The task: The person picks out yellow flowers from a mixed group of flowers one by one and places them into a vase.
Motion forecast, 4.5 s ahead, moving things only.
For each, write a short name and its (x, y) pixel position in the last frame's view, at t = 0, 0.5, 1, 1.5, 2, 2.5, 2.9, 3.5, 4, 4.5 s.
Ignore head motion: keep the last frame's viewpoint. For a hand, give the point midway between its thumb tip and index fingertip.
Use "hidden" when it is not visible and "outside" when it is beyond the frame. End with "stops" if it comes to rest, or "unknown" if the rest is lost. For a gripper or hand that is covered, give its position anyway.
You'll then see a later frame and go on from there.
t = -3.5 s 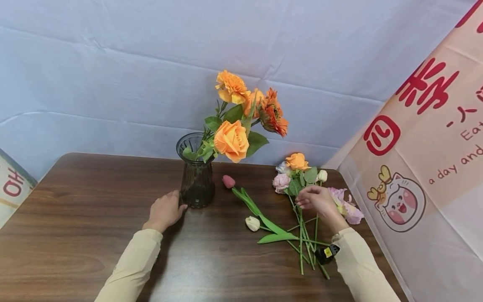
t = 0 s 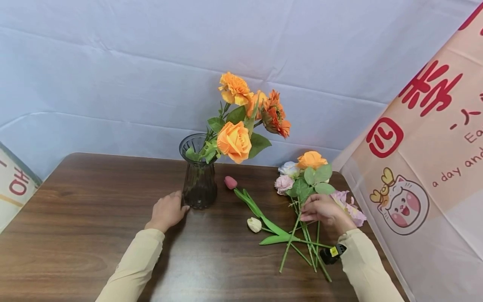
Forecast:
yellow-orange rose with leafy stem: (306, 187) (309, 184) (313, 185) (312, 187) (313, 188) (313, 185) (313, 179) (314, 170) (317, 161) (317, 150)
right hand: (308, 209) (308, 204) (304, 203) (300, 203) (298, 201) (295, 196) (294, 190) (290, 182) (292, 172) (291, 162)

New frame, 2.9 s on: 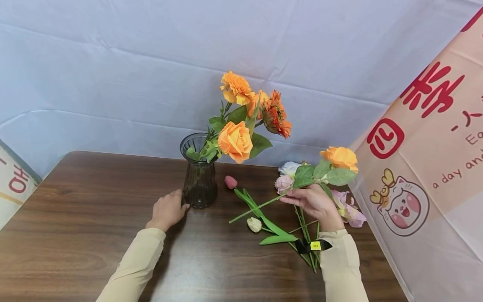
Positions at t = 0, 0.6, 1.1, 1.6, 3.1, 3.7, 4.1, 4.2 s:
yellow-orange rose with leafy stem: (314, 180) (315, 170) (318, 161) (318, 150) (313, 139) (312, 134) (308, 132) (306, 131)
right hand: (294, 190) (291, 182) (292, 172) (292, 162) (283, 143) (278, 137) (274, 134) (273, 133)

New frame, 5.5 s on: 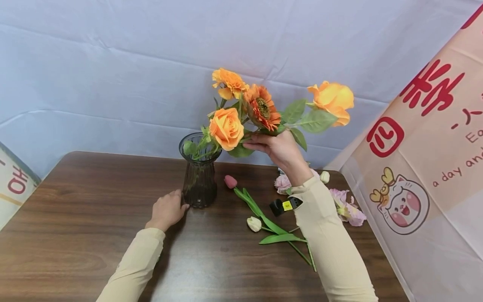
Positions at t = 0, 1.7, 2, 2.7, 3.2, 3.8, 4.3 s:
yellow-orange rose with leafy stem: (293, 125) (281, 120) (278, 120) (272, 121) (265, 122) (258, 125) (256, 126)
right hand: (258, 127) (245, 126) (244, 127) (239, 134) (237, 134) (236, 137) (234, 137)

